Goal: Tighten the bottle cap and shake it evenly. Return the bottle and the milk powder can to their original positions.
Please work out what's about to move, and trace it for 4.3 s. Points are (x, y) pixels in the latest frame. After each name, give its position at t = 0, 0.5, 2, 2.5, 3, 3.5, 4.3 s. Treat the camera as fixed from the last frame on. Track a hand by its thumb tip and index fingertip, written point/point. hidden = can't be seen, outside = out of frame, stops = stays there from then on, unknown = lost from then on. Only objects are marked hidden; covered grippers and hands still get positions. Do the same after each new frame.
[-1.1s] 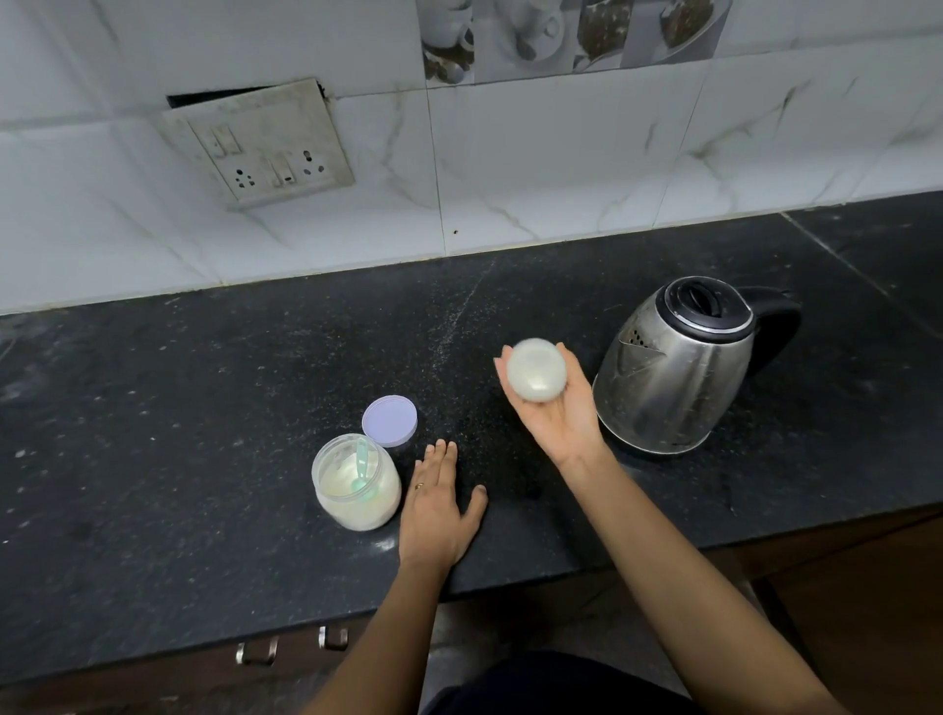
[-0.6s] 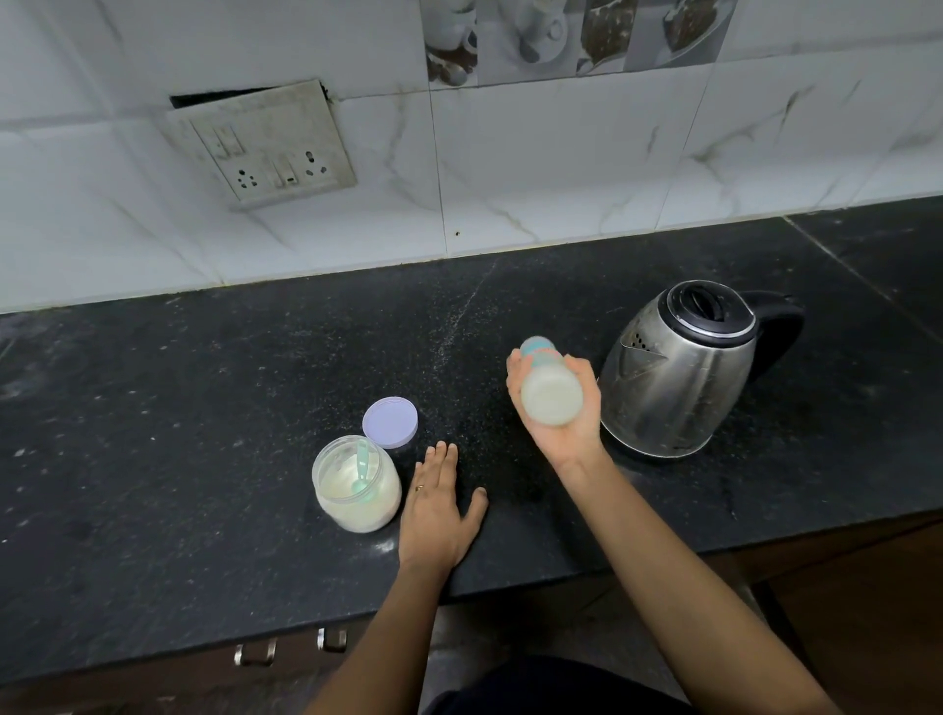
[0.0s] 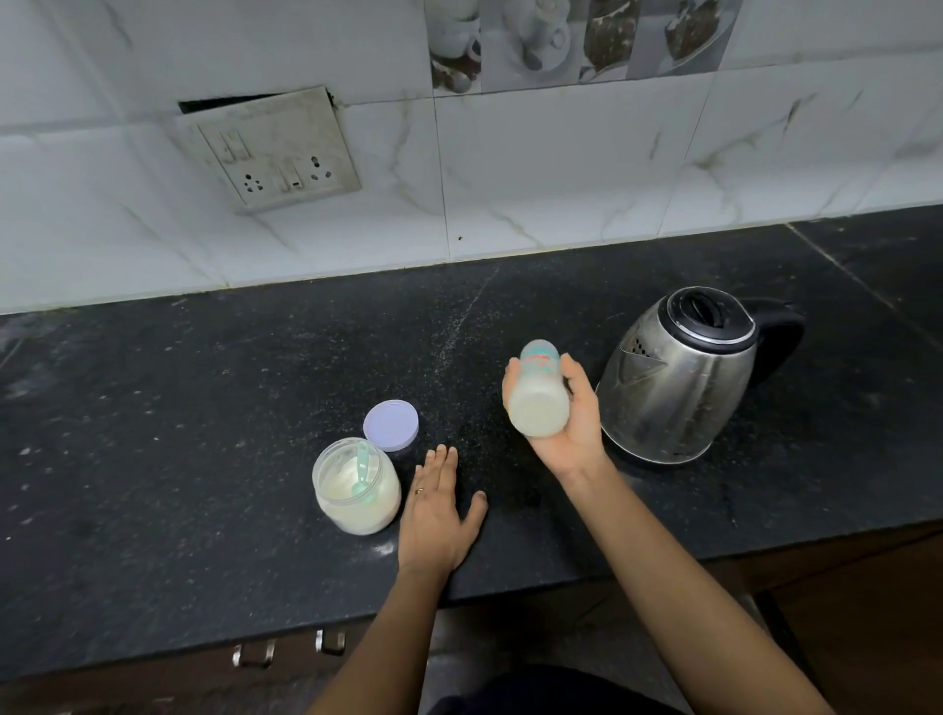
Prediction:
baby bottle with teal cap: (538, 389) (531, 392) (515, 425) stops
round lavender lid: (390, 425) (390, 425) (390, 425) (385, 422) (342, 452) (343, 445) (344, 439)
clear jar of milk powder: (357, 488) (357, 488) (357, 488) (357, 486) (358, 477) (354, 473) (353, 468)
left hand: (479, 488)/(449, 444) (479, 487)/(449, 443) (424, 566)/(419, 544) (377, 524)/(308, 469) (386, 499)/(344, 436) (395, 489)/(351, 439) (388, 479)/(347, 432)
right hand: (555, 359)/(516, 354) (528, 358)/(511, 355) (438, 471)/(440, 417) (374, 456)/(378, 382) (367, 480)/(286, 429) (299, 487)/(372, 442) (317, 457)/(352, 405)

